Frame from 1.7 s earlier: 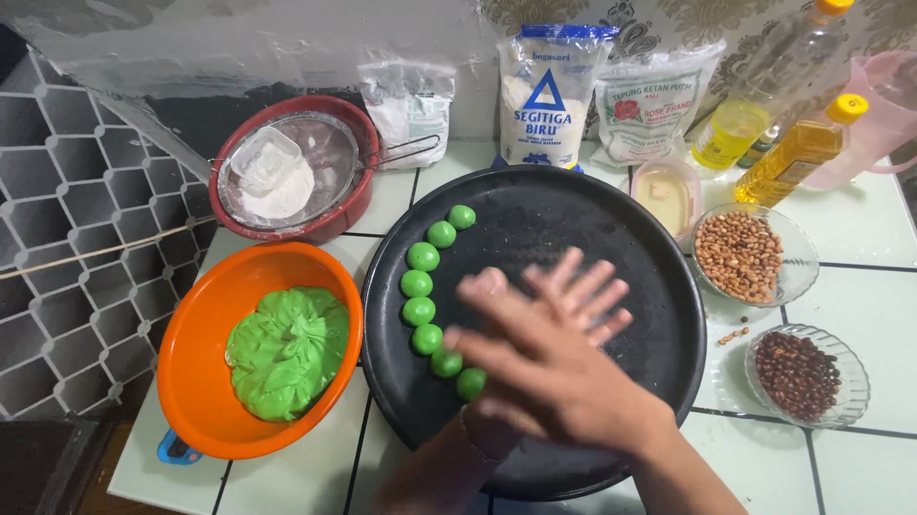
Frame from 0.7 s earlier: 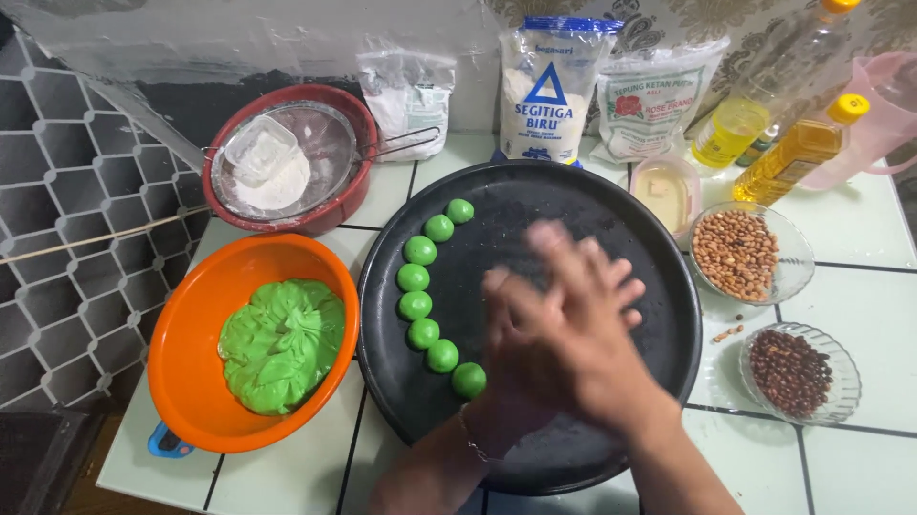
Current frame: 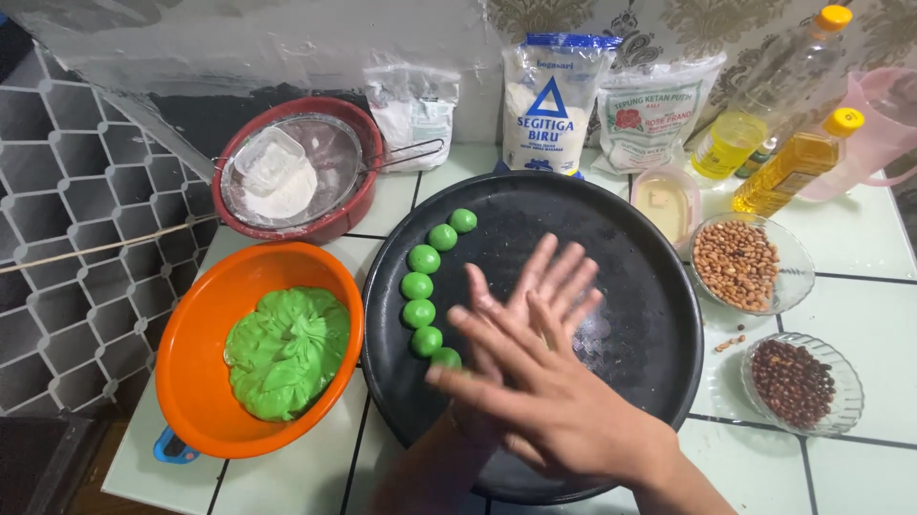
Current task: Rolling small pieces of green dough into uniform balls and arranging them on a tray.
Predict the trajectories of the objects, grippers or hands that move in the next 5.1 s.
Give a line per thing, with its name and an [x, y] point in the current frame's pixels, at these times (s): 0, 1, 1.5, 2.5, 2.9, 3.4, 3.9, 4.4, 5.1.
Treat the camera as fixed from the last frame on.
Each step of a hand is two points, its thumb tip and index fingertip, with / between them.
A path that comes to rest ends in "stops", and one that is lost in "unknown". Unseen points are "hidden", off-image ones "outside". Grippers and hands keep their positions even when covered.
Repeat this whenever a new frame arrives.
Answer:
small green dough ball: hidden [555, 338] [554, 330] [550, 336] [549, 338] [540, 353] [531, 369] [540, 350] hidden
left hand: [466, 269]/[556, 235] [484, 276]/[570, 244] [480, 263]/[574, 241] [451, 265]/[540, 235] [458, 271]/[557, 245] [458, 267]/[539, 235] [464, 280]/[557, 245] [452, 281]/[549, 240] [463, 288]/[537, 238]
right hand: [492, 413]/[451, 352] [515, 341]/[515, 307] [523, 335]/[525, 260] [521, 403]/[479, 332] [535, 351]/[524, 281] [523, 403]/[482, 341] [498, 402]/[469, 350] [502, 390]/[474, 330] [483, 408]/[452, 366]

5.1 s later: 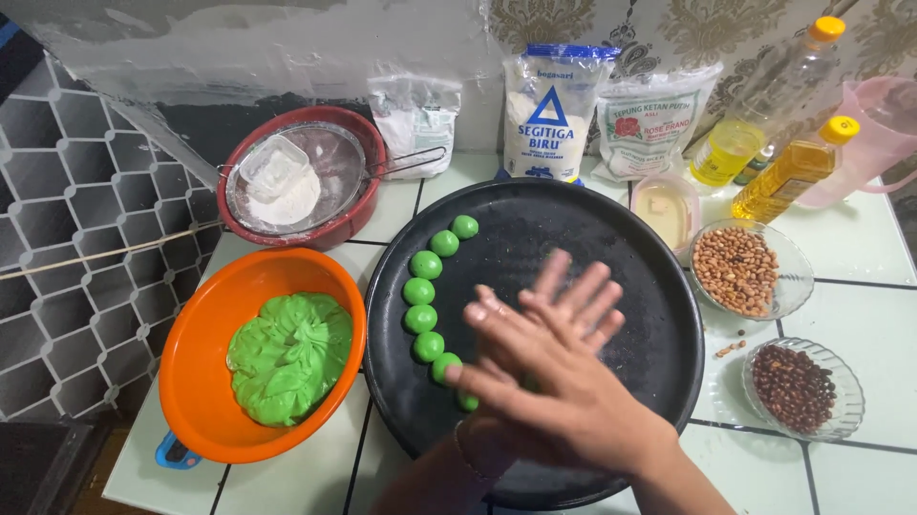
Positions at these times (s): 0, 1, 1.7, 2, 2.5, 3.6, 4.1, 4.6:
left hand: [469, 290]/[541, 241] [479, 283]/[591, 261] [491, 285]/[576, 258] [457, 275]/[544, 240] [473, 275]/[556, 248] [480, 278]/[576, 254] [448, 277]/[540, 240] [460, 282]/[548, 248]
right hand: [489, 409]/[458, 367] [537, 367]/[526, 293] [510, 414]/[474, 363] [532, 402]/[496, 330] [508, 445]/[456, 375] [526, 360]/[518, 287] [518, 399]/[487, 331] [499, 429]/[449, 387]

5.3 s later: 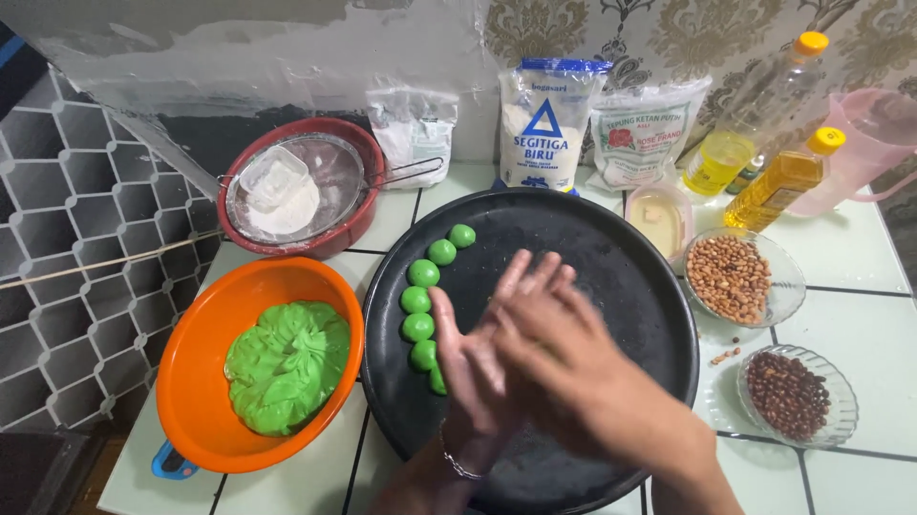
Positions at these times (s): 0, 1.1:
left hand: [438, 288]/[536, 253] [489, 286]/[570, 267]
right hand: [524, 400]/[492, 333] [488, 404]/[444, 366]

